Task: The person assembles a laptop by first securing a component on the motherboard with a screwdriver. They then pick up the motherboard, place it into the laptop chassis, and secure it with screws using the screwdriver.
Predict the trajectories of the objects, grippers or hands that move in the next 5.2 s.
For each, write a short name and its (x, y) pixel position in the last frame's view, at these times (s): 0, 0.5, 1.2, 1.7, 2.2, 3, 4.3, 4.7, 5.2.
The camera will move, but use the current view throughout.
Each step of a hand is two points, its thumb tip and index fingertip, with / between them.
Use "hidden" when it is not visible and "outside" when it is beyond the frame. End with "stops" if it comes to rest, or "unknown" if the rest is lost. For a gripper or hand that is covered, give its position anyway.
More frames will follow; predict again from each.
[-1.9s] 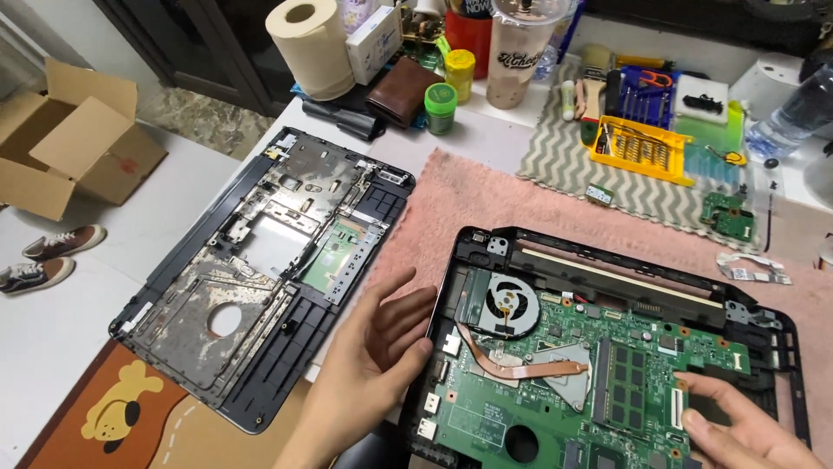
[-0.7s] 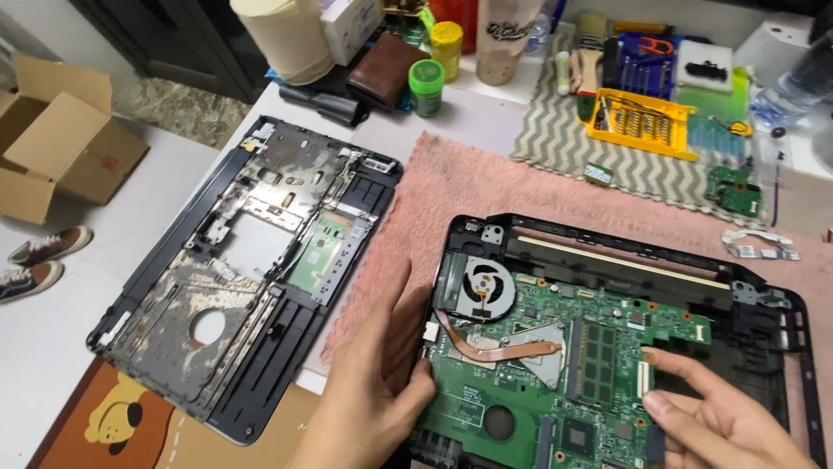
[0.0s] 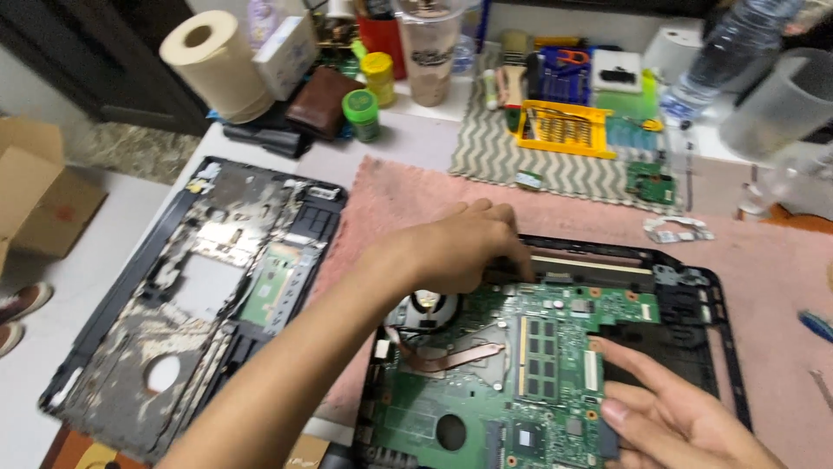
green motherboard with fan: (505, 365) (498, 367) (499, 371) (498, 374) (515, 371) (537, 374) (515, 375) (521, 364) (517, 367)
left hand: (462, 260)/(530, 281) (481, 270)/(524, 295) (494, 273)/(506, 270) (499, 288)/(506, 284) (583, 432)/(595, 337) outside/(594, 389) (556, 461)/(597, 369) (563, 378)/(569, 364) (545, 385)/(555, 355)
right hand: (601, 394)/(593, 346) (593, 401)/(581, 350) (591, 404)/(587, 349) (604, 405)/(588, 348) (645, 398)/(602, 354) (637, 463)/(622, 460) (677, 375)/(658, 363) (688, 362)/(671, 343) (706, 377)/(690, 359)

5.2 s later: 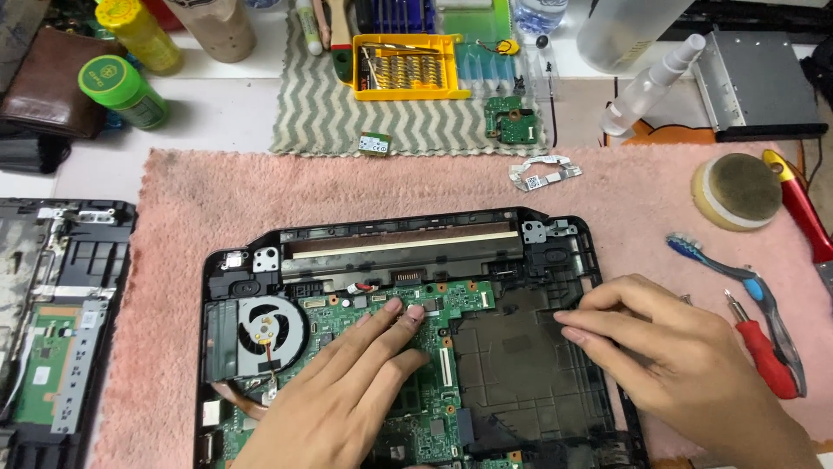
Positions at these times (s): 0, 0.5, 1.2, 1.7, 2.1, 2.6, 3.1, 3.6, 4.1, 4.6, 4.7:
green motherboard with fan: (377, 388) (375, 398) (375, 397) (367, 356) (361, 362) (352, 359) stops
black laptop bottom chassis: (414, 367) (414, 367) (414, 367) (414, 367) (404, 345) (383, 320) (398, 341) stops
left hand: (408, 405)/(422, 357) (399, 428)/(393, 380) (397, 428)/(394, 382) unknown
right hand: (578, 340)/(562, 322) (506, 361)/(475, 315) (596, 348)/(577, 335) (727, 346)/(696, 322) (596, 365)/(584, 304) (601, 318)/(586, 290) (506, 74)/(506, 72) (514, 82)/(517, 85) (516, 135)/(504, 147) (567, 346)/(542, 338) (575, 347)/(550, 345)

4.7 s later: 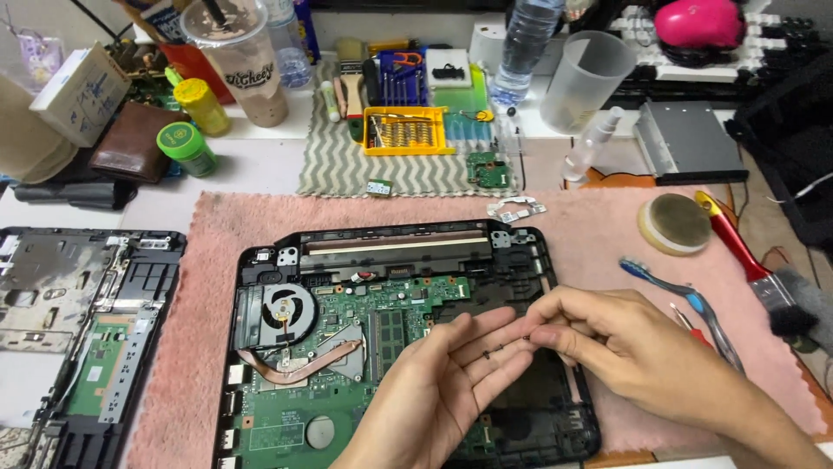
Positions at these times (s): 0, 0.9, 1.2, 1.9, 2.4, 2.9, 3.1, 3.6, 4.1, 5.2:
thin silver screwdriver: (660, 330) (660, 330) (660, 330) (591, 310) (458, 377) (462, 387) (454, 392) (442, 394) (486, 352) (445, 392)
tiny screw: (485, 356) hidden hidden hidden (419, 392) (416, 393) (414, 397) (424, 388) (423, 379) hidden
left hand: (468, 319)/(514, 315) (537, 359)/(540, 354) (491, 347)/(496, 348) (397, 365)/(406, 359) (420, 409)/(414, 401) (413, 409)/(408, 398) (413, 413)/(408, 402) (423, 398)/(421, 395) (420, 392)/(425, 381) (395, 383)/(381, 348)
right hand: (543, 332)/(525, 335) (588, 361)/(562, 330) (715, 354)/(697, 339) (592, 352)/(597, 290) (450, 397)/(449, 373) (443, 411)/(450, 394) (436, 417)/(440, 396) (428, 419)/(428, 391) (475, 362)/(459, 351) (442, 393)/(422, 380)

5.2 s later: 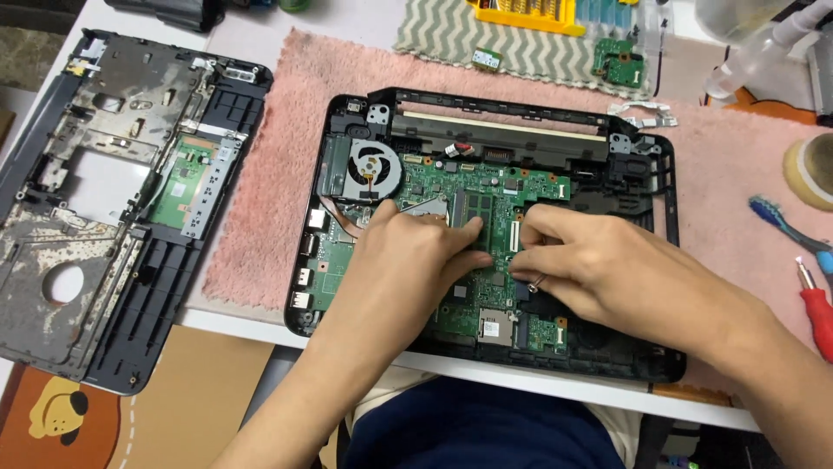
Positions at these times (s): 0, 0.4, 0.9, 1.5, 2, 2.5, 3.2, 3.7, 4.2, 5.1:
thin silver screwdriver: (534, 284) (530, 271) (543, 282) (540, 295) (550, 298) (612, 236) (574, 261) (554, 260) (553, 266) (552, 277)
left hand: (485, 261)/(475, 226) (493, 262)/(477, 246) (494, 255)/(480, 239) (493, 255)/(479, 237) (493, 256)/(479, 232) (497, 278)/(498, 261) (511, 298)/(516, 264) (512, 300)/(514, 279) (513, 300)/(485, 300) (516, 291)/(518, 278)
right hand: (532, 283)/(512, 267) (507, 274)/(504, 271) (520, 275)/(503, 266) (521, 285)/(507, 252) (526, 288)/(509, 257) (590, 245)/(559, 227) (556, 266)/(549, 266) (532, 278)/(543, 267) (518, 273)/(537, 266) (547, 268)/(562, 266)

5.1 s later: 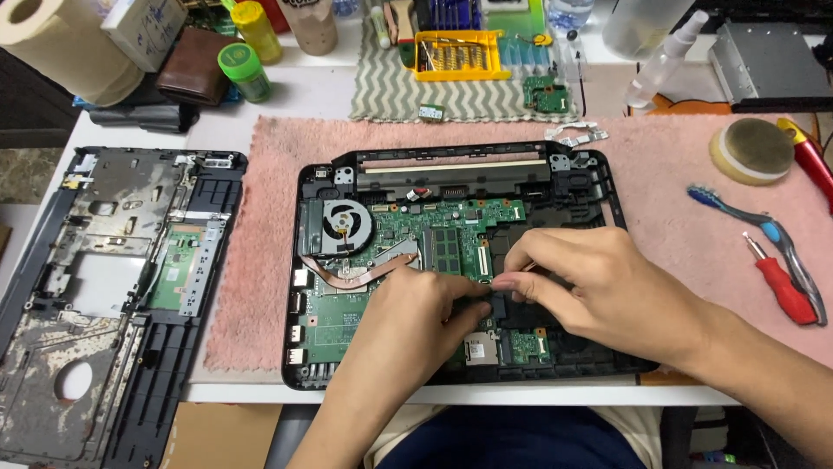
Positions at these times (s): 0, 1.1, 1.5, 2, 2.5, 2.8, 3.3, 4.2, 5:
thin silver screwdriver: (513, 293) (662, 240) (677, 262) (677, 262) hidden hidden hidden hidden hidden
red-handled screwdriver: (782, 284) (782, 284) (794, 279) (771, 262) (578, 316) (548, 307) (505, 282) (492, 282) (495, 263)
left hand: (487, 311)/(487, 299) (506, 294)/(516, 282) (475, 275)/(472, 281) (534, 310)/(509, 304) (529, 323)/(475, 314) (522, 313)/(471, 313) (505, 297)/(472, 296) (488, 325)/(445, 329) (518, 313)/(504, 291)
right hand: (502, 286)/(515, 282) (681, 257)/(692, 252) (798, 267)/(811, 245) (782, 266)/(772, 242) (583, 334)/(576, 304) (576, 337)/(548, 301) (506, 287)/(504, 274) (478, 298)/(533, 276) (494, 268)/(562, 253)

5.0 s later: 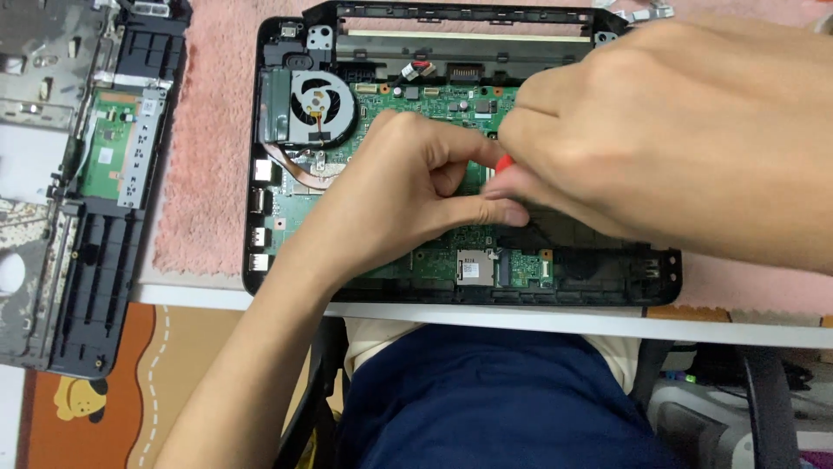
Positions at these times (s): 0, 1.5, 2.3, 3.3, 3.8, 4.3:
red-handled screwdriver: (505, 164) (518, 192) (502, 192) (509, 188) (514, 185) (509, 178)
left hand: (530, 223)/(515, 196) (515, 217)/(506, 199) (523, 222)/(526, 208) (507, 217)/(503, 207) (522, 231)/(492, 222) (533, 227)/(471, 216)
right hand: (506, 167)/(598, 152) (502, 248)/(583, 159) (572, 181)/(502, 178) (484, 225)/(588, 179) (488, 221)/(600, 181) (500, 202)/(590, 163)

